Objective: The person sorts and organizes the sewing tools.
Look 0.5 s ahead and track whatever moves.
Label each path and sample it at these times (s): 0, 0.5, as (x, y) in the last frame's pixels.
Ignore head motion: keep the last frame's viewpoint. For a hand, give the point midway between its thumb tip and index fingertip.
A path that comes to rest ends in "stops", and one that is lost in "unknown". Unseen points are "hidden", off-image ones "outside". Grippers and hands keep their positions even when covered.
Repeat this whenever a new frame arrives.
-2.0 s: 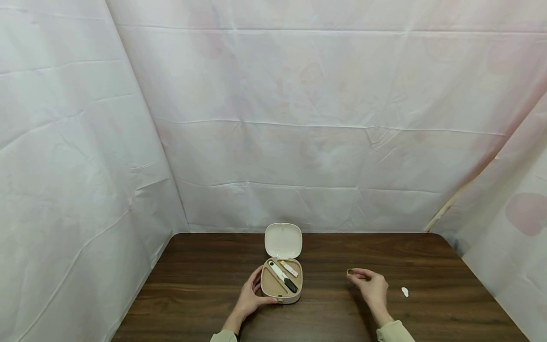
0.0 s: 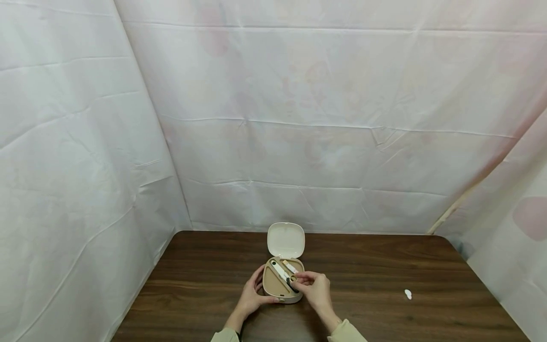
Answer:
gold thimble ring: (293, 278) (280, 275)
right hand: (292, 282) (279, 278)

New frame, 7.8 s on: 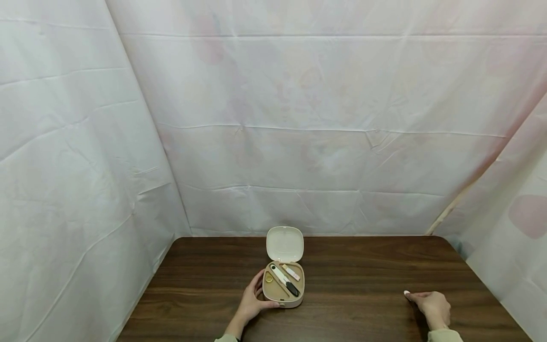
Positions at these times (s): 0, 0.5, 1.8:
small white needle threader: (407, 294) hidden (367, 291)

